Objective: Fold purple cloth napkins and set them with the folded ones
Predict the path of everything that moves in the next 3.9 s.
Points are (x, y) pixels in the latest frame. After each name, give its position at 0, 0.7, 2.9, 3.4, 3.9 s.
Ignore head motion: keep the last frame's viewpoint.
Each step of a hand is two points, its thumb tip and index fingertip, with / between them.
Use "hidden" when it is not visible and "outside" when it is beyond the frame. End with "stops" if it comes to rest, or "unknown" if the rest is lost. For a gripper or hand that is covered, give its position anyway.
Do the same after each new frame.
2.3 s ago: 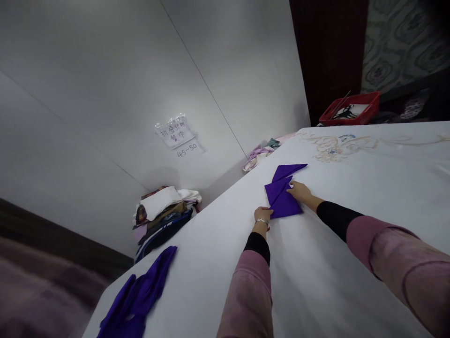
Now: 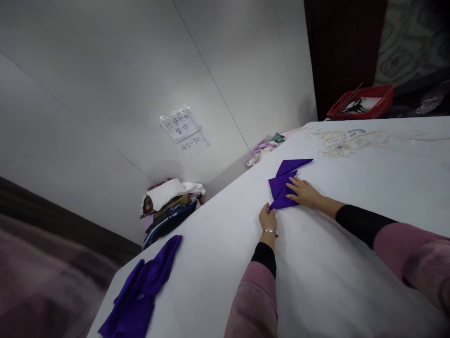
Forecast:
left hand: (273, 210)/(268, 203) (271, 217)/(268, 211) (213, 335)/(217, 327) (168, 321)/(172, 312) (144, 309)/(153, 316)
right hand: (287, 195)/(285, 184) (285, 199)/(284, 188) (283, 195)/(285, 186) (259, 312)/(242, 296) (266, 314)/(246, 305)

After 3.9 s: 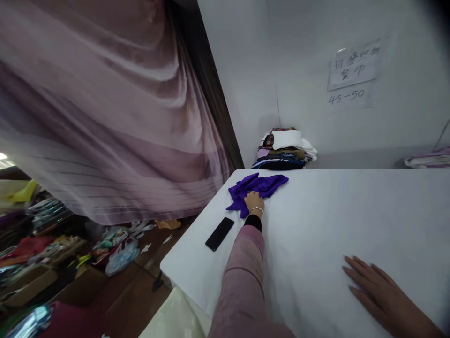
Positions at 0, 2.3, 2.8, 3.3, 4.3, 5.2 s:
purple cloth napkin: (247, 195) (292, 221) stops
left hand: (258, 195)/(258, 202) (424, 288)/(421, 267) outside outside outside outside

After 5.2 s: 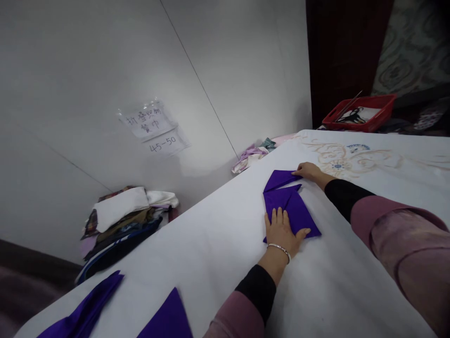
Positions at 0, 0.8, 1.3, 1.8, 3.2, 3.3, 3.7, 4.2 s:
purple cloth napkin: (169, 321) (169, 321) (169, 321) (169, 321) hidden hidden outside outside
left hand: (308, 227)/(285, 211) (293, 250)/(279, 225) unknown
right hand: (292, 174)/(297, 174) (302, 183)/(301, 185) (308, 262)/(298, 252) outside unknown

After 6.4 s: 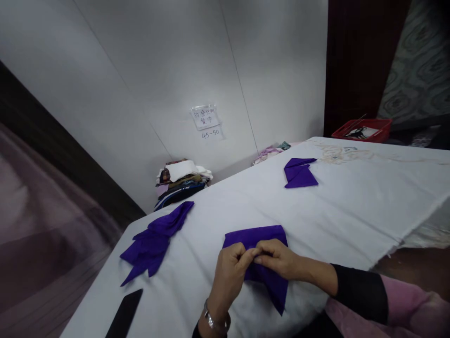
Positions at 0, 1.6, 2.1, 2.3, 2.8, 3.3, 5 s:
purple cloth napkin: (259, 255) (222, 216) (217, 192) (240, 220) (229, 203) (231, 194) (272, 252)
left hand: (255, 249)/(241, 267) (175, 181)/(177, 182) unknown

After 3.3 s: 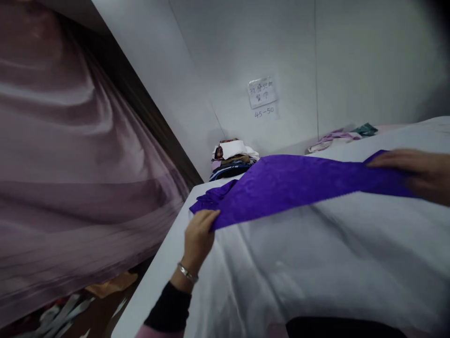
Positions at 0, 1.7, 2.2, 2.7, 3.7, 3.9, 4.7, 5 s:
purple cloth napkin: (292, 186) (323, 257) (291, 161) (303, 225) (303, 229) (303, 229) (302, 230) (299, 233)
left hand: (210, 224)/(222, 213) (271, 202)/(277, 203) (226, 162)/(228, 160) (249, 257)/(261, 253) (288, 254)/(279, 236) (265, 228)/(260, 222) (242, 212)/(243, 215) (241, 214)/(241, 215)

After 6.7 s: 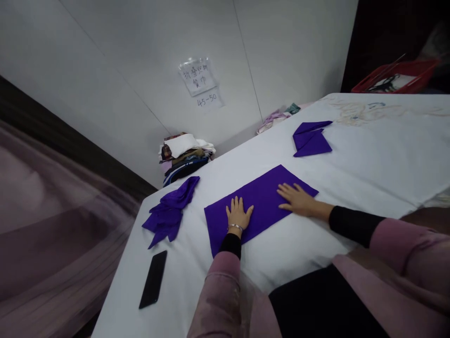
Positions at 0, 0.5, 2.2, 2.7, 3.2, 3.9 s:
left hand: (252, 206)/(242, 198) (272, 205)/(261, 195) (165, 317)/(158, 309) outside outside (229, 210)/(218, 207)
right hand: (281, 208)/(275, 192) (272, 203)/(268, 189) unknown

